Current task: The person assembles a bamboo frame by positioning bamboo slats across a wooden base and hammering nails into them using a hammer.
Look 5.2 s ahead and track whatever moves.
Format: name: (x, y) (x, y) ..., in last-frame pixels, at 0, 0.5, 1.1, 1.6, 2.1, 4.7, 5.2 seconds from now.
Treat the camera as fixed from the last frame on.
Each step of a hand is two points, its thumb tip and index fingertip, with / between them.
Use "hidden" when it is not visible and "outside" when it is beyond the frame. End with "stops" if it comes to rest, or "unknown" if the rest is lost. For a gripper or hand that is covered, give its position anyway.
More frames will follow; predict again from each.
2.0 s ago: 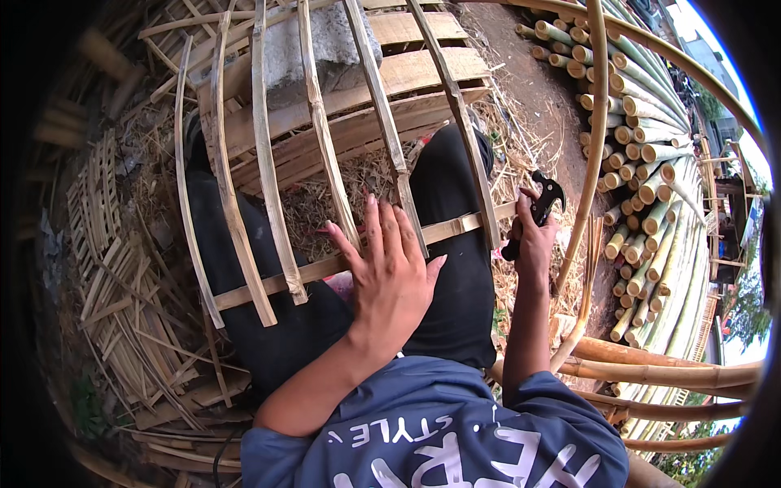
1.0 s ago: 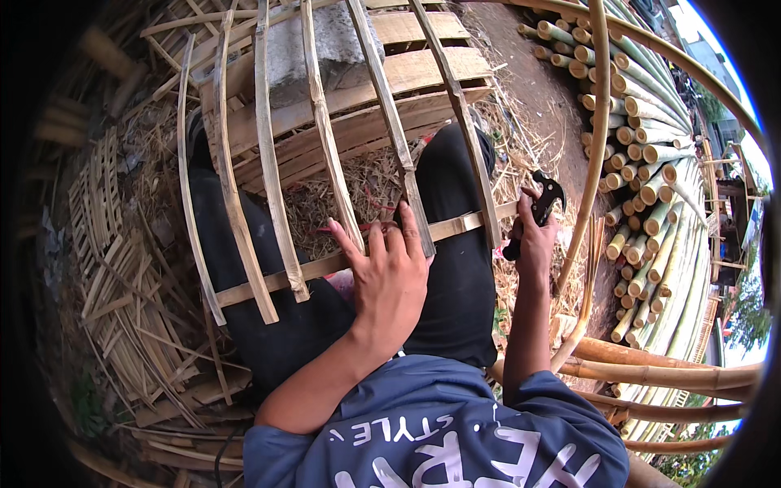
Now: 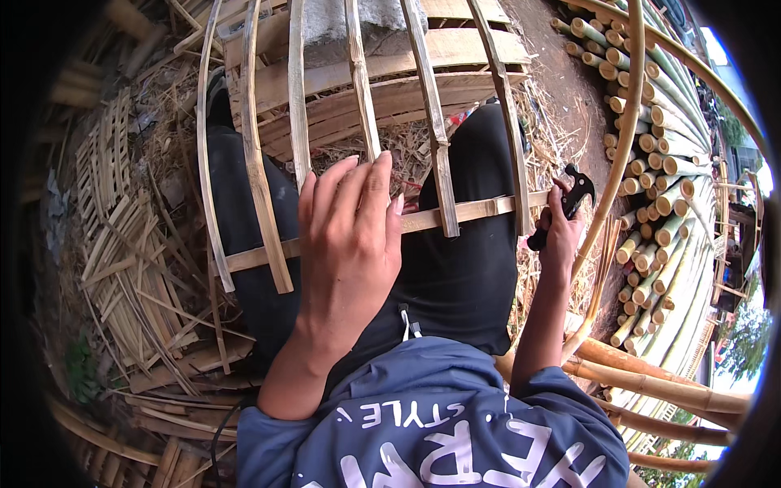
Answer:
black claw hammer: (565, 204) (564, 204) (564, 203) (565, 203) (566, 203) (554, 223) (553, 223)
left hand: (398, 205)/(388, 159) (458, 247)/(452, 210) (453, 250)/(457, 206) unknown
right hand: (553, 188)/(552, 180) (552, 188)/(550, 181) (550, 190)/(550, 182) (550, 191)/(550, 183) (551, 190)/(551, 182) (516, 224)/(543, 197) (518, 223)/(542, 197)

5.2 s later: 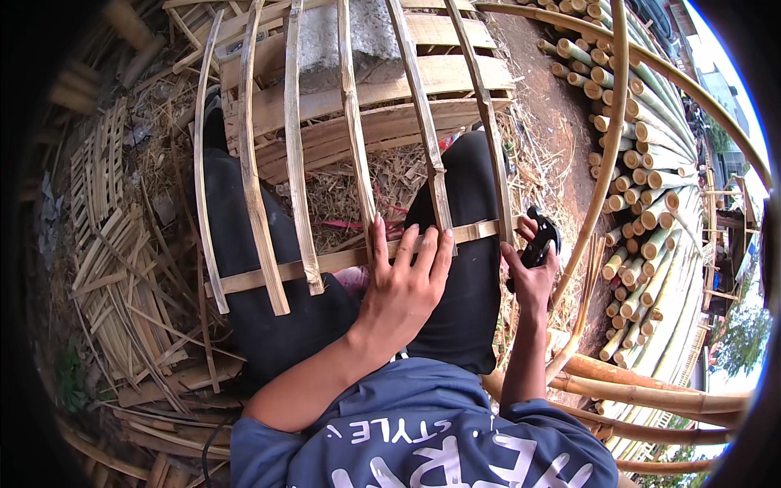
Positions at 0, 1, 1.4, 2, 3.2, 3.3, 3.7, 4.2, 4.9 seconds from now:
flat bamboo cross strip: (364, 256) (361, 255) (359, 254) (362, 256) (365, 260) (365, 260) (361, 259) (361, 254) (409, 238)
right hand: (502, 245)/(526, 219) (502, 244)/(525, 218) (501, 244)/(521, 220) (501, 245)/(523, 220) (505, 246)/(521, 231) (504, 249)/(518, 233) (503, 246)/(515, 231) (498, 246)/(510, 234) (494, 248)/(500, 235)

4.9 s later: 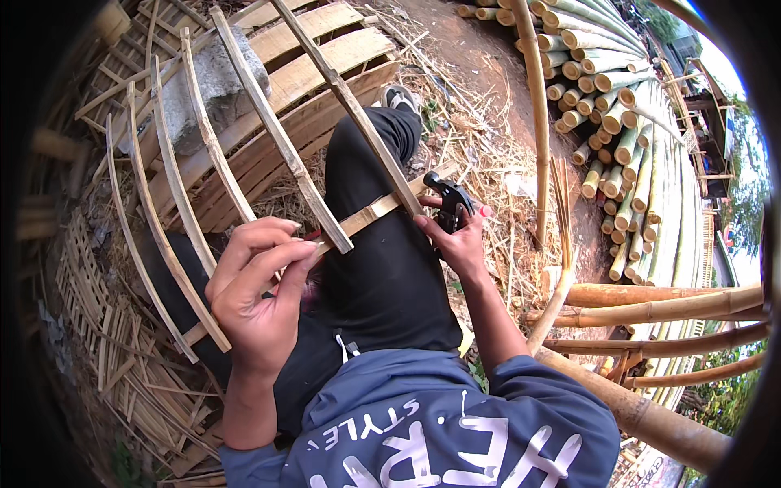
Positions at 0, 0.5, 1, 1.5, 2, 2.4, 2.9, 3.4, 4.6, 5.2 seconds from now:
flat bamboo cross strip: (327, 242) (301, 257) (290, 263) (294, 265) (296, 261) (297, 261) (306, 254) (313, 249) stops
small metal nail: (312, 242) (404, 181) (409, 168) (391, 170) (388, 178) (401, 177) (414, 167) (411, 171) (408, 177) hidden
left hand: (305, 254)/(301, 245) (397, 184)/(397, 173) (399, 171)/(400, 165) (387, 177)/(392, 161) (383, 178)/(387, 172) (391, 182)/(399, 173) (405, 170)/(406, 162) (402, 175)/(403, 167) (405, 185)/(409, 166) (406, 187)/(405, 179)
right hand: (415, 219)/(421, 203) (411, 220)/(420, 198) (413, 219)/(421, 199) (413, 220)/(422, 200) (415, 218)/(422, 200) (415, 220)/(422, 199) (415, 219)/(423, 194) (416, 214)/(420, 193) (413, 218)/(422, 187) (416, 215)/(421, 194)

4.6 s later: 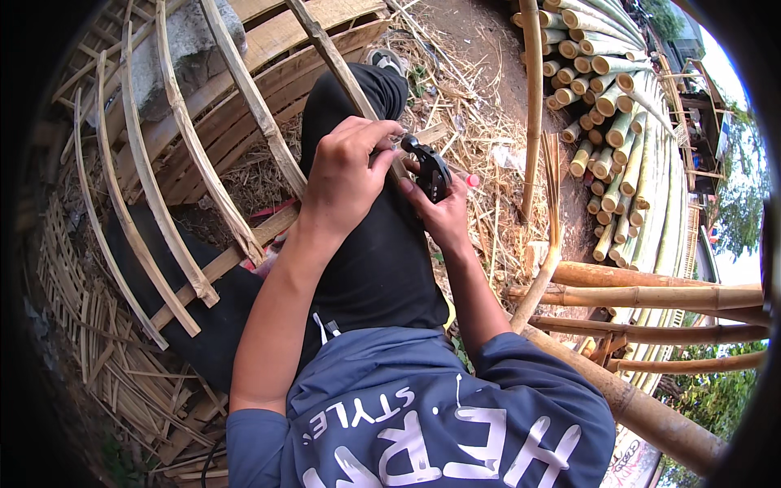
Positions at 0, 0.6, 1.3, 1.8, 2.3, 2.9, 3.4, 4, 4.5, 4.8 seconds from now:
black claw hammer: (431, 171) (433, 172) (460, 170) (481, 160) (464, 164) (452, 166) (487, 161) (442, 165) (443, 165) (480, 172)
left hand: (391, 148)/(397, 127) (392, 150)/(392, 142) (393, 153)/(396, 142) (394, 153)/(389, 129) (395, 154)/(388, 132) stops
right hand: (398, 185)/(409, 152) (402, 181)/(407, 159) (431, 178)/(441, 156) (470, 180)/(474, 158) (458, 192)/(467, 146) (458, 191)/(465, 149) (460, 193)/(475, 153) (449, 197)/(456, 154) (446, 199)/(457, 156) (449, 201)/(464, 158)

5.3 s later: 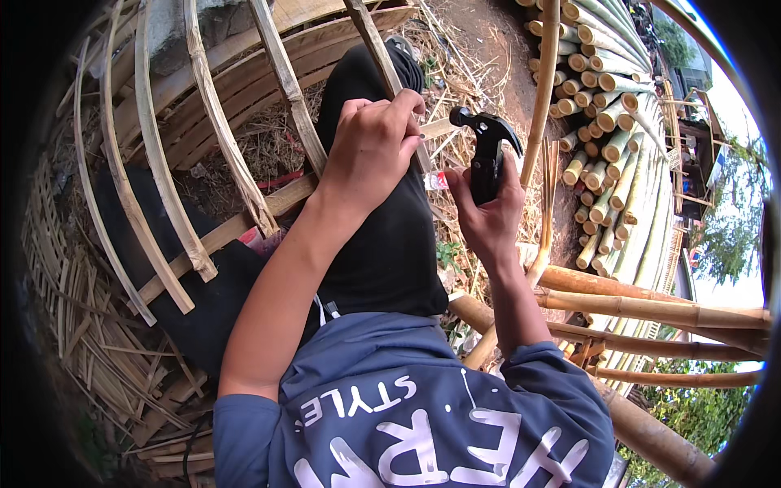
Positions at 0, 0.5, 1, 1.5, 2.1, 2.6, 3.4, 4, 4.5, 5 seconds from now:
black claw hammer: (487, 149) (464, 134) (458, 137) (455, 136) (452, 139) (455, 142) (537, 138) (482, 88) (468, 44) (446, 8)
frame of parallel bamboo slats: (200, 98) (201, 96) (200, 96) (199, 97) (201, 99) (201, 93) (201, 82) stops
flat bamboo cross strip: (300, 189) (302, 187) (300, 189) (298, 191) (298, 190) (256, 217) (263, 208) stops
left hand: (418, 136)/(419, 115) (418, 136)/(426, 113) (419, 131)/(425, 116) (419, 125)/(417, 117) (416, 128)/(416, 120) (429, 115)/(428, 109) unknown
right hand: (450, 170)/(477, 153) (419, 156)/(445, 150) (417, 158)/(441, 150) (417, 158)/(438, 149) (416, 158)/(436, 150) (423, 156)/(439, 150) (509, 134)/(509, 142) (452, 95)/(462, 106) (438, 57)/(444, 67) (421, 24)/(433, 30)

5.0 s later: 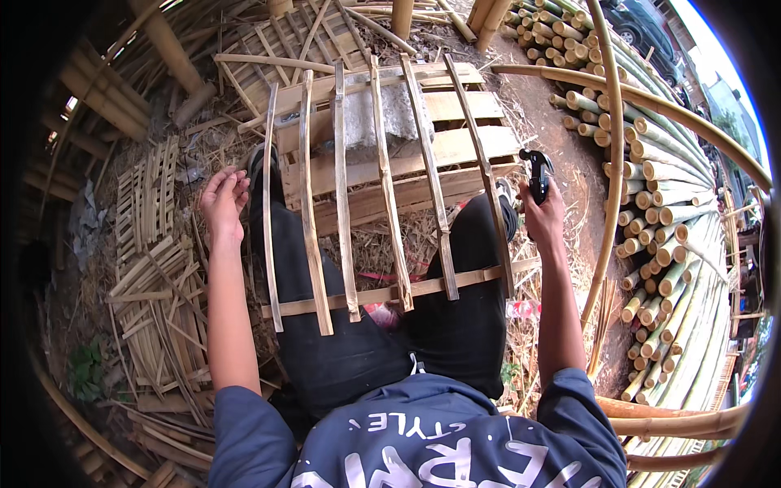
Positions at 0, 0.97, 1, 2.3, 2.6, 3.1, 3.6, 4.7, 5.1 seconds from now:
black claw hammer: (538, 174) (494, 163) (495, 161) (503, 159) (499, 164) (482, 136) (461, 121) (422, 116) (403, 144)
frame of parallel bamboo slats: (371, 185) (370, 184) (367, 183) (376, 170) (371, 172) (360, 146) (347, 135) (300, 145) (278, 186)
left hand: (232, 175)/(232, 168) (256, 157)/(241, 149) (255, 154)/(239, 147) (251, 136)/(234, 132) (253, 142)/(238, 139) (245, 116)/(235, 117) (239, 116)/(230, 119) (168, 171)/(170, 168) (147, 239)/(145, 233)
right hand: (521, 185)/(528, 190) (479, 183)/(497, 170) (479, 181)/(498, 169) (488, 177)/(507, 171) (485, 181)/(504, 175) (467, 151)/(486, 146) (448, 136)/(467, 134) (411, 129)/(428, 122) (401, 158)/(416, 149)

